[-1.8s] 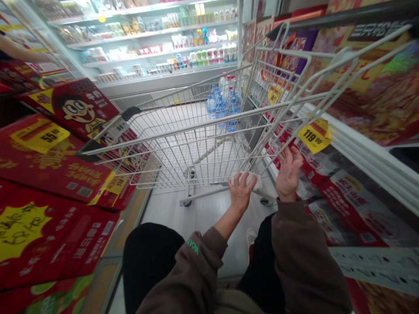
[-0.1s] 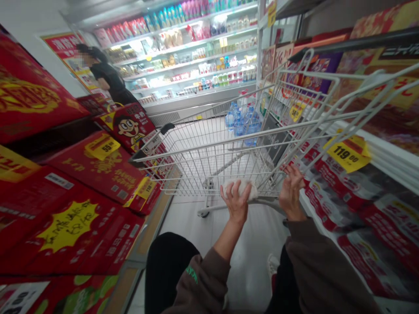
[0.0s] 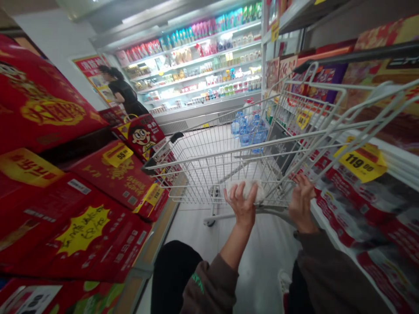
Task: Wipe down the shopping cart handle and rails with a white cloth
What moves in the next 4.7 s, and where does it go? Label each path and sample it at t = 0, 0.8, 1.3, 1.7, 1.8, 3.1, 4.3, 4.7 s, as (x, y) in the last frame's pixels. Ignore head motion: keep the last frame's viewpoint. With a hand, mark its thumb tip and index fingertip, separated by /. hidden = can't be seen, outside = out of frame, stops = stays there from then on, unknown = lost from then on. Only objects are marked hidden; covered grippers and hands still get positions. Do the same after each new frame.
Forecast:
white cloth: (245, 192) (232, 190) (226, 189) (217, 191) (217, 192) (209, 202) (183, 195) (173, 193)
left hand: (248, 192)/(255, 184) (243, 191)/(247, 187) (234, 191)/(240, 187) (224, 192)/(230, 187) (220, 193)/(228, 188) (208, 208)/(218, 198) (185, 200)/(193, 189) (176, 199)/(183, 190)
right hand: (295, 188)/(298, 174) (293, 190)/(298, 175) (257, 189)/(260, 173) (233, 192)/(232, 176) (232, 192)/(231, 176) (225, 201)/(221, 193) (216, 198)/(214, 187) (218, 198)/(215, 187)

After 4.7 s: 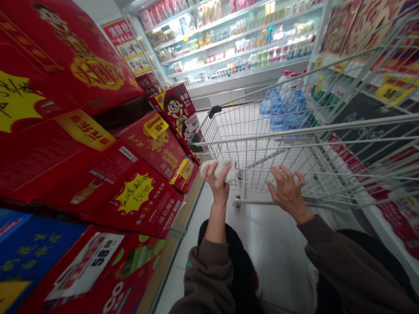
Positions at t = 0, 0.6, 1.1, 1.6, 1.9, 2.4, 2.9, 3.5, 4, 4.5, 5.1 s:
white cloth: (218, 170) (213, 182) (215, 180) (213, 174) (216, 166) (219, 165) (217, 168) (230, 173) (234, 169) (248, 165) (259, 166)
left hand: (221, 176)/(229, 168) (214, 186)/(224, 180) (216, 181)/(222, 180) (213, 175)/(219, 172) (216, 169)/(223, 165) (218, 171)/(227, 167) (217, 173)/(224, 166) (231, 174)/(238, 168) (238, 171)/(245, 167) (249, 170)/(253, 160) (264, 170)/(270, 165)
right hand: (270, 182)/(270, 169) (249, 181)/(244, 166) (247, 183)/(244, 166) (246, 178)/(242, 159) (251, 176)/(246, 156) (247, 180)/(243, 159) (249, 174)/(249, 155) (253, 172)/(248, 158) (262, 172)/(251, 159) (279, 173)/(274, 154) (293, 173)/(293, 153)

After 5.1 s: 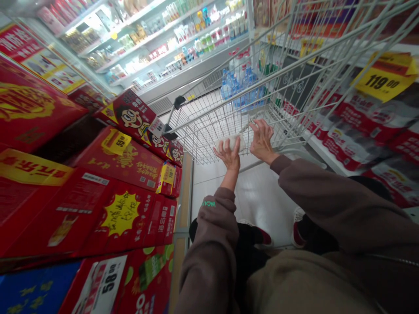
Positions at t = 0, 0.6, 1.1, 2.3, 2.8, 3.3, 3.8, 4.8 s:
white cloth: (228, 146) (236, 150) (242, 152) (202, 146) (250, 133) (284, 128) (274, 146) (265, 133)
left hand: (233, 148)/(237, 141) (235, 152)/(238, 144) (242, 153)/(247, 145) (207, 152)/(202, 142) (253, 138)/(254, 129) (285, 129)/(291, 120) (282, 146)/(288, 141) (273, 139)/(277, 136)
right hand: (253, 141)/(248, 125) (264, 140)/(260, 119) (271, 137)/(262, 120) (267, 136)/(266, 119) (280, 132)/(276, 116) (309, 125)/(314, 105) (317, 122)/(313, 106) (286, 130)/(276, 119)

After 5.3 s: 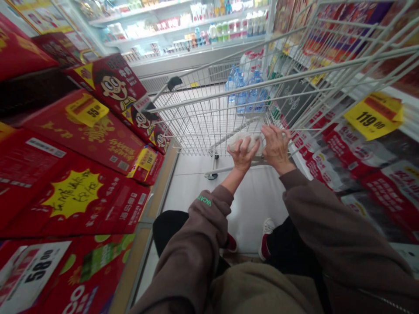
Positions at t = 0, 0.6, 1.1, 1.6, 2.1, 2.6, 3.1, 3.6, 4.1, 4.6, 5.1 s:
white cloth: (246, 144) (231, 154) (214, 153) (200, 155) (199, 146) (200, 153) (197, 155) (172, 154) (158, 149) (165, 150) (168, 154)
left hand: (251, 147)/(254, 144) (239, 154)/(243, 152) (219, 153)/(224, 149) (205, 154)/(210, 150) (205, 151)/(208, 146) (206, 154)/(210, 149) (201, 154)/(205, 151) (178, 157)/(182, 149) (164, 158)/(160, 146) (169, 160)/(166, 147) (170, 163)/(170, 149)
right hand: (267, 143)/(260, 129) (260, 147)/(253, 130) (244, 150)/(232, 134) (238, 151)/(228, 138) (229, 153)/(218, 137) (227, 153)/(219, 135) (226, 148)/(222, 135) (225, 148)/(221, 137) (224, 149)/(221, 138) (224, 150)/(221, 139) (196, 164)/(187, 152)

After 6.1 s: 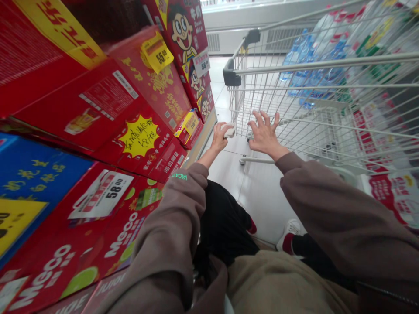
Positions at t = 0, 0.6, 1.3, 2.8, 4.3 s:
white cloth: (228, 131) (230, 133) (243, 142) (260, 135) (325, 162)
left hand: (222, 135)/(231, 123) (229, 143)/(227, 131) (243, 147)/(243, 137) (262, 142)/(265, 132) (330, 166)/(340, 166)
right hand: (253, 140)/(248, 125) (253, 144)/(247, 128) (268, 145)/(258, 132) (310, 156)/(314, 136) (382, 170)/(404, 152)

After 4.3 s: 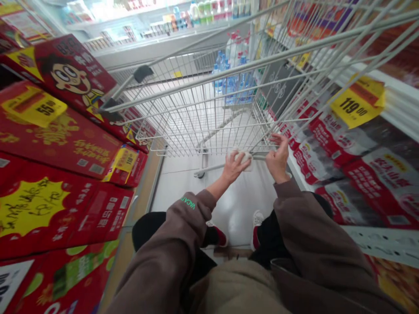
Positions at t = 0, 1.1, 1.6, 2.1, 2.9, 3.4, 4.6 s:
white cloth: (242, 160) (274, 132) (275, 134) (260, 149) (261, 148) (243, 151) (209, 154)
left hand: (246, 161)/(252, 159) (281, 146)/(286, 141) (285, 147)/(288, 142) (266, 158)/(271, 158) (259, 161)/(267, 159) (241, 161)/(250, 160) (212, 160)/(218, 160)
right hand: (270, 154)/(272, 137) (297, 151)/(306, 136) (301, 148)/(305, 132) (290, 148)/(293, 129) (272, 155)/(276, 144) (272, 159)/(273, 144) (250, 156)/(243, 145)

